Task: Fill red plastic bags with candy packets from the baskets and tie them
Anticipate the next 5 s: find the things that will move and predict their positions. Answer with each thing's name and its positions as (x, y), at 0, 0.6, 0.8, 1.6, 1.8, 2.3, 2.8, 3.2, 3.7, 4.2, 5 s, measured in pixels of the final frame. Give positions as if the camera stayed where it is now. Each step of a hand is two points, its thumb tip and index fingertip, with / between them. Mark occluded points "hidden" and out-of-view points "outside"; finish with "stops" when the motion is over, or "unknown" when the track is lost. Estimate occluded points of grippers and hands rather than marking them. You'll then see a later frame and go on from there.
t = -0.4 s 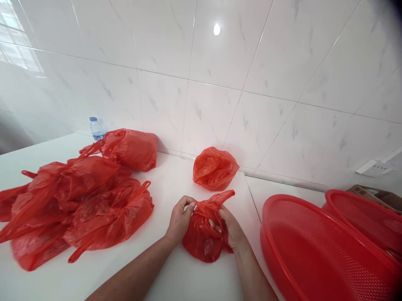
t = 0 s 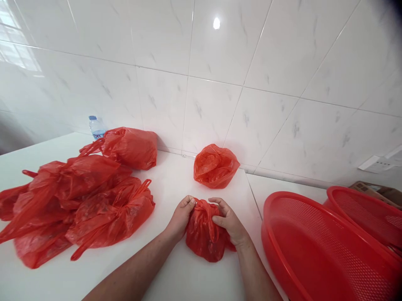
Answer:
small filled red plastic bag: (206, 233) (207, 236) (208, 235) (208, 228) (211, 213) (211, 214) (145, 171) (129, 177) stops
empty red plastic bag: hidden hidden hidden hidden hidden hidden hidden hidden (216, 167) (199, 175) (208, 218)
left hand: (197, 199)/(195, 207) (208, 208)/(203, 213) (206, 208)/(203, 212) (193, 202)/(194, 205) (180, 193)/(181, 196) (204, 221)/(201, 195) (140, 179)/(143, 167) (189, 189)/(195, 181) (210, 183)/(212, 174) (190, 176)/(190, 174) (202, 215)/(202, 218)
right hand: (213, 218)/(211, 203) (216, 209)/(213, 201) (215, 211)/(213, 204) (229, 203)/(228, 200) (235, 203)/(233, 201) (217, 208)/(213, 205) (213, 209)/(209, 206) (210, 210)/(205, 209) (213, 200)/(219, 186) (214, 195)/(221, 183) (213, 221)/(208, 222)

